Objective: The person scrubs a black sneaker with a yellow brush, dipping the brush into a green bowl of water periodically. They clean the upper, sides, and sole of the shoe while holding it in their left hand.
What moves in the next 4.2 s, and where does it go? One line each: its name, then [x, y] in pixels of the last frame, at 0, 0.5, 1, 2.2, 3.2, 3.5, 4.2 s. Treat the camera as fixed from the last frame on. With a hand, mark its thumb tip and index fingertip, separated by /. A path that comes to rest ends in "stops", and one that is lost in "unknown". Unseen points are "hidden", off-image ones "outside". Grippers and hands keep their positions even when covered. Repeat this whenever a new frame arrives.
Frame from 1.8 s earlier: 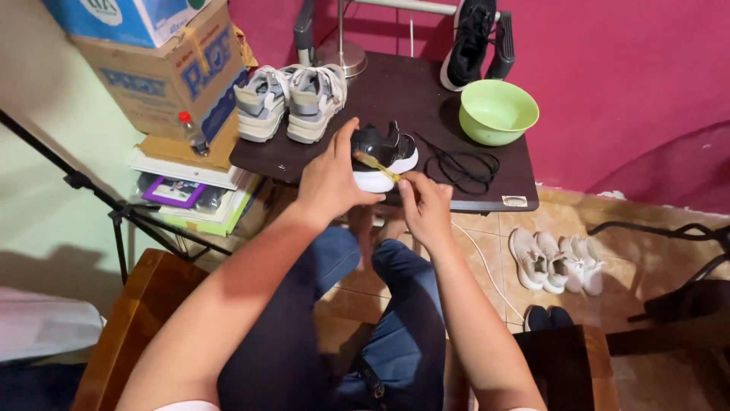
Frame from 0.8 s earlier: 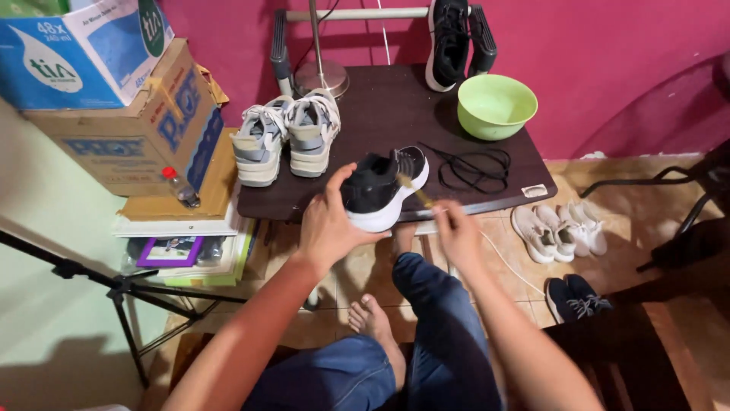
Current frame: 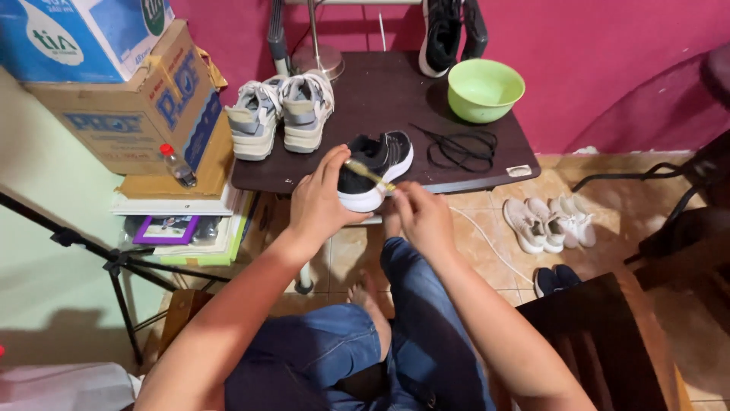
black sneaker with white midsole: [374, 168] [370, 164] [367, 163] [360, 161] [352, 155] [349, 154] [345, 153]
yellow brush: [373, 177] [366, 198] [393, 194] [375, 199] [383, 192] [386, 183] [383, 169]
left hand: [368, 217]/[348, 153] [370, 211]/[334, 148] [367, 212]/[327, 147] [365, 205]/[321, 145] [358, 196]/[306, 144] [355, 194]/[302, 144] [352, 193]/[298, 145]
right hand: [395, 193]/[394, 188] [390, 208]/[390, 204] [416, 210]/[411, 209] [395, 215]/[393, 213] [397, 213]/[394, 211] [398, 203]/[397, 202] [396, 192]/[394, 195]

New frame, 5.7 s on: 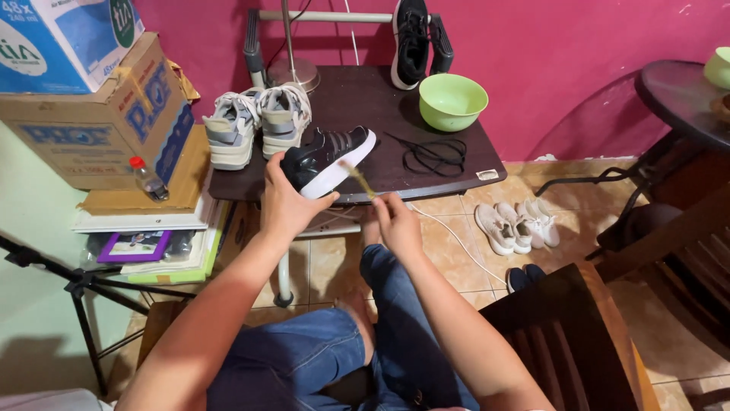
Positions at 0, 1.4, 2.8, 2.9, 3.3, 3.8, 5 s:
black sneaker with white midsole: [328, 160] [335, 163] [456, 136] [488, 137] [626, 176] [616, 177] [344, 165]
yellow brush: [363, 183] [371, 183] [485, 167] [517, 176] [648, 215] [631, 203] [466, 90]
left hand: [335, 200]/[283, 154] [338, 207]/[293, 156] [428, 209]/[399, 142] [454, 209]/[432, 139] [558, 244]/[551, 165] [551, 245]/[544, 165] [337, 221]/[308, 173]
right hand: [375, 201]/[374, 201] [383, 201]/[380, 202] [488, 195]/[477, 195] [516, 204]/[503, 204] [633, 246]/[615, 242] [619, 236]/[603, 232] [486, 94]/[479, 93]

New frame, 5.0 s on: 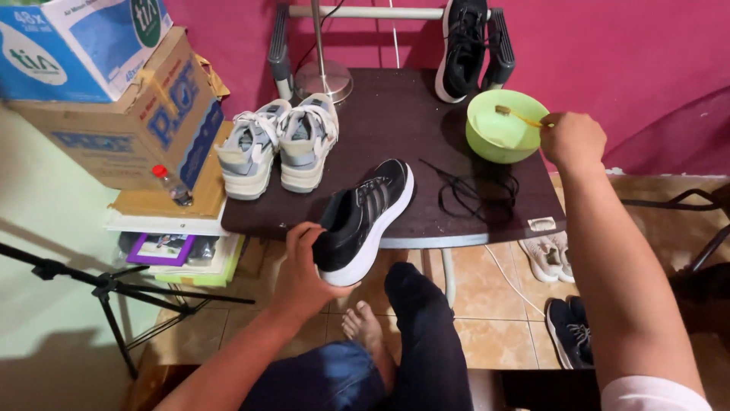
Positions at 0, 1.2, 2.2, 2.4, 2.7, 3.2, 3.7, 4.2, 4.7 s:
black sneaker with white midsole: [365, 220] [348, 210] [351, 222] [351, 234] [358, 238] [381, 235] [383, 240] [365, 233] [366, 237]
yellow brush: [525, 119] [537, 144] [462, 174] [386, 255] [389, 250] [443, 249] [418, 268] [420, 252] [402, 264]
left hand: [352, 284]/[321, 231] [343, 269]/[288, 208] [355, 273]/[297, 209] [361, 281]/[301, 215] [375, 281]/[320, 210] [406, 274]/[359, 205] [410, 281]/[356, 213] [390, 272]/[327, 215] [391, 271]/[323, 217]
right hand: [551, 127]/[542, 123] [557, 149]/[558, 148] [479, 210]/[474, 195] [413, 274]/[406, 263] [420, 266]/[417, 250] [463, 265]/[460, 251] [447, 283]/[444, 269] [445, 267]/[444, 256] [427, 277]/[425, 267]

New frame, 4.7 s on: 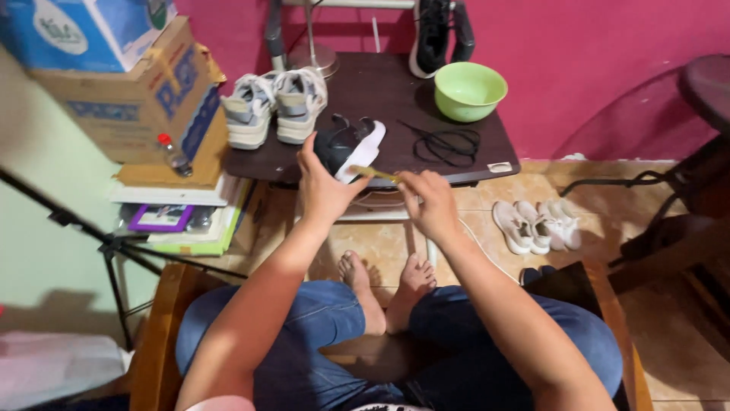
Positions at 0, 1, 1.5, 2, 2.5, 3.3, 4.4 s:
black sneaker with white midsole: [349, 147] [371, 163] [370, 160] [355, 151] [356, 153] [352, 153] [335, 152]
yellow brush: [379, 175] [383, 172] [396, 159] [385, 177] [396, 172] [415, 166] [369, 166]
left hand: [370, 177]/[314, 130] [367, 211]/[359, 140] [371, 206]/[351, 137] [366, 192]/[323, 127] [367, 195]/[328, 134] [351, 186]/[311, 128] [330, 169]/[284, 134]
right hand: [400, 185]/[397, 176] [408, 181]/[405, 172] [416, 173]/[414, 163] [404, 189]/[401, 180] [407, 192]/[402, 185] [420, 189]/[419, 186] [379, 192]/[377, 179]

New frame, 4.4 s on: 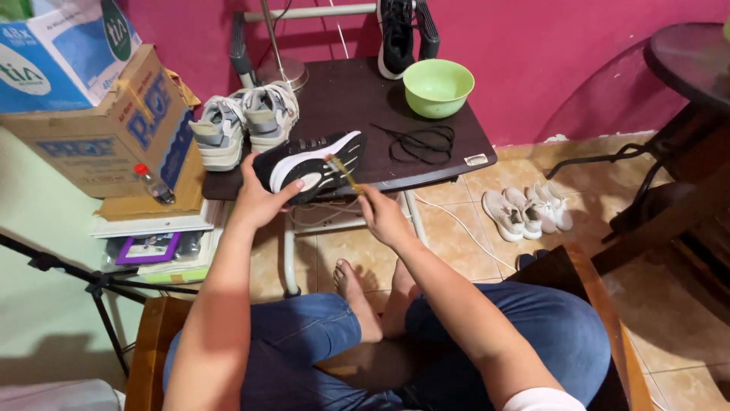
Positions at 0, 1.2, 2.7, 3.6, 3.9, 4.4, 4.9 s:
black sneaker with white midsole: [308, 166] [309, 169] [344, 195] stops
yellow brush: [346, 175] [358, 150] [402, 135] [431, 134] [423, 140] [406, 168] [390, 165]
left hand: [303, 183]/[255, 154] [301, 185]/[259, 173] [320, 257]/[285, 226] [318, 272]/[284, 227] [316, 277]/[282, 229] stops
right hand: [358, 199]/[355, 187] [365, 175]/[365, 163] [426, 172]/[417, 150] [456, 168]/[447, 146] [448, 173]/[439, 150] [441, 190]/[424, 173] [422, 194]/[412, 174]

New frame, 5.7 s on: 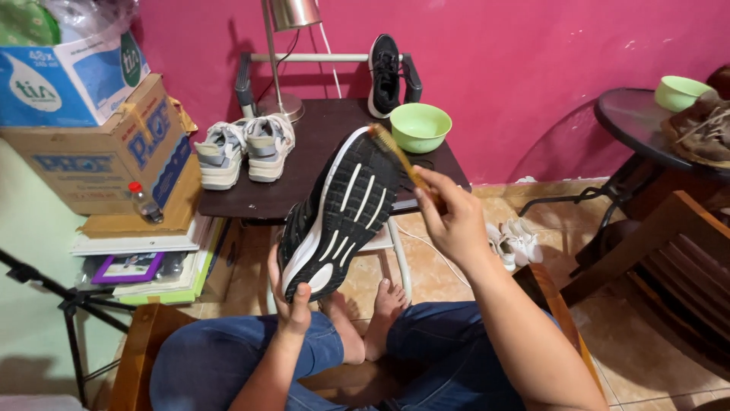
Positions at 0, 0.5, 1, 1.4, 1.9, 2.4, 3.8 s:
yellow brush: [401, 159] [399, 159] [400, 160] [398, 166] [386, 177] [379, 181] [381, 189]
right hand: [417, 193]/[414, 172] [416, 192]/[412, 173] [415, 192]/[411, 173] [413, 195]/[407, 175] [412, 201]/[399, 182] [413, 202]/[394, 186] [407, 209]/[392, 192]

